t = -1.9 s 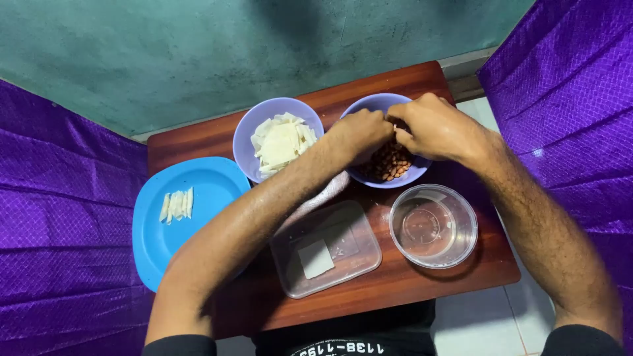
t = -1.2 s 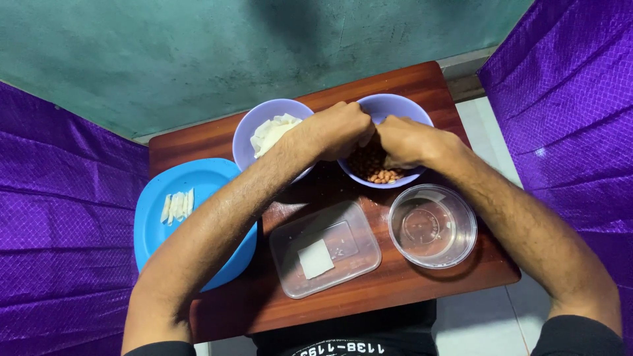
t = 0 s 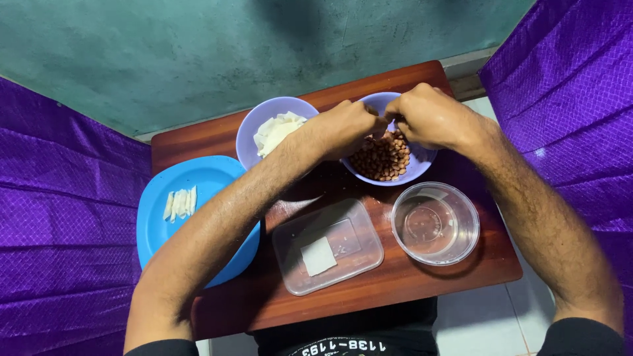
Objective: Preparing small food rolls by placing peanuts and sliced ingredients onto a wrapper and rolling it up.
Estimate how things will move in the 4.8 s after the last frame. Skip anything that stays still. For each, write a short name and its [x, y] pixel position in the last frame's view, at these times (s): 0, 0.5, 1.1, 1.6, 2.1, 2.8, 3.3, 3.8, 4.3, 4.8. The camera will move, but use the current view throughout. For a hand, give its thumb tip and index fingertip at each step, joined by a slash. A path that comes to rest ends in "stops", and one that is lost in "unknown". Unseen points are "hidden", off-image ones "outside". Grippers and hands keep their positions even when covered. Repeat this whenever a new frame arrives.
left hand: [369, 139]/[372, 133] [361, 142]/[363, 137] [362, 142]/[362, 142] [374, 143]/[376, 141] [371, 126]/[367, 129] [364, 134]/[356, 132] [366, 133]/[366, 128] [363, 133]/[359, 130] [360, 136]/[353, 130] [322, 226]/[315, 213]
right hand: [396, 125]/[390, 121] [391, 139]/[386, 131] [396, 134]/[387, 124] [398, 128]/[393, 117] [396, 132]/[397, 128] [390, 135]/[388, 129] [393, 140]/[395, 132] [388, 153]/[391, 140] [383, 133]/[378, 124] [365, 187]/[347, 177]

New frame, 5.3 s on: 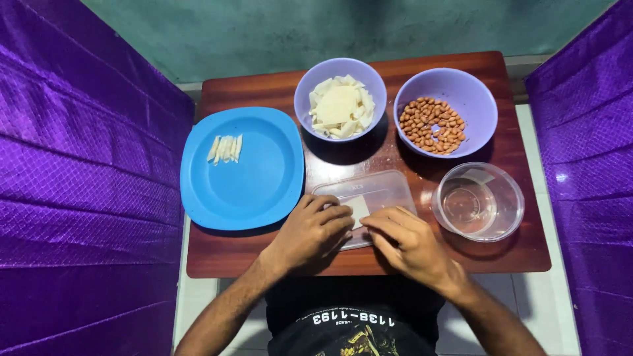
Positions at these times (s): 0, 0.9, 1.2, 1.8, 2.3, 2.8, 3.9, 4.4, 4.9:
right hand: [372, 230]/[362, 222] [359, 225]/[355, 223] stops

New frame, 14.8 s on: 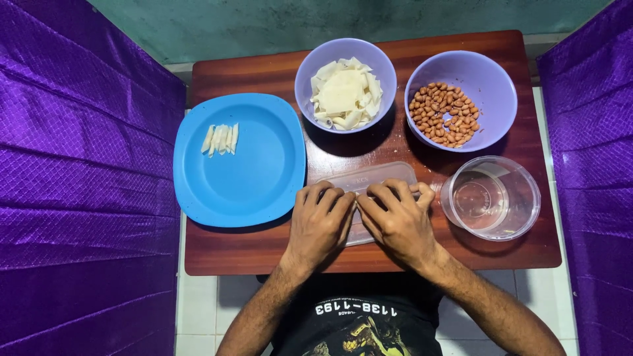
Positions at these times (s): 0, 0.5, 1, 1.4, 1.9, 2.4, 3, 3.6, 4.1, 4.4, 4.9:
square white wrapper: [356, 197] [356, 200] [363, 203] [354, 214] [352, 209] [359, 204] [367, 208] [373, 225] stops
left hand: [354, 203]/[354, 197] [354, 205]/[353, 199] [352, 218]/[348, 216] [359, 227]/[362, 209] [357, 215]/[362, 207] [359, 207]/[366, 201] [367, 211]/[373, 206] [373, 231]/[379, 224] stops
right hand: [361, 204]/[361, 201] [360, 205]/[361, 203] [369, 207]/[370, 203] [360, 225]/[364, 214] [366, 226]/[369, 213] [423, 215]/[465, 195] [429, 214]/[464, 200] [396, 246]/[408, 250] [389, 251]/[393, 247] [386, 252]/[392, 239] [393, 256]/[398, 242]

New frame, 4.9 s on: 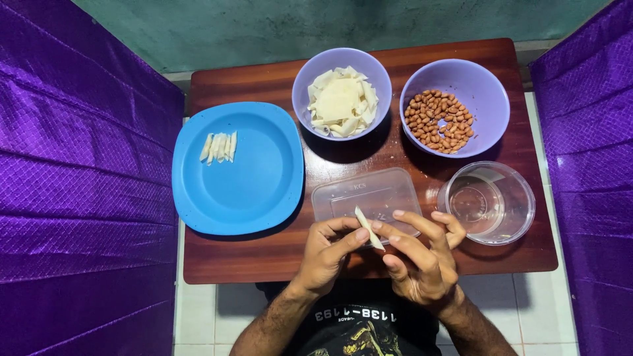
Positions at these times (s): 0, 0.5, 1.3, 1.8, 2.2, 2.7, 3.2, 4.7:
square white wrapper: [369, 228] [356, 225] [354, 227] [350, 219] [348, 220] [345, 221] [349, 223] [322, 225]
left hand: [368, 233]/[375, 228] [356, 228]/[362, 223] [354, 231]/[359, 225] [359, 229]/[362, 221] [357, 229]/[361, 220] [356, 230]/[359, 222] [356, 228]/[359, 219] [328, 229]/[320, 211]
right hand: [388, 258]/[393, 244] [390, 257]/[395, 232] [366, 261]/[380, 227] [363, 249]/[378, 234] [359, 248]/[371, 234] [359, 251]/[374, 231] [368, 252]/[385, 232] [331, 229]/[341, 218]

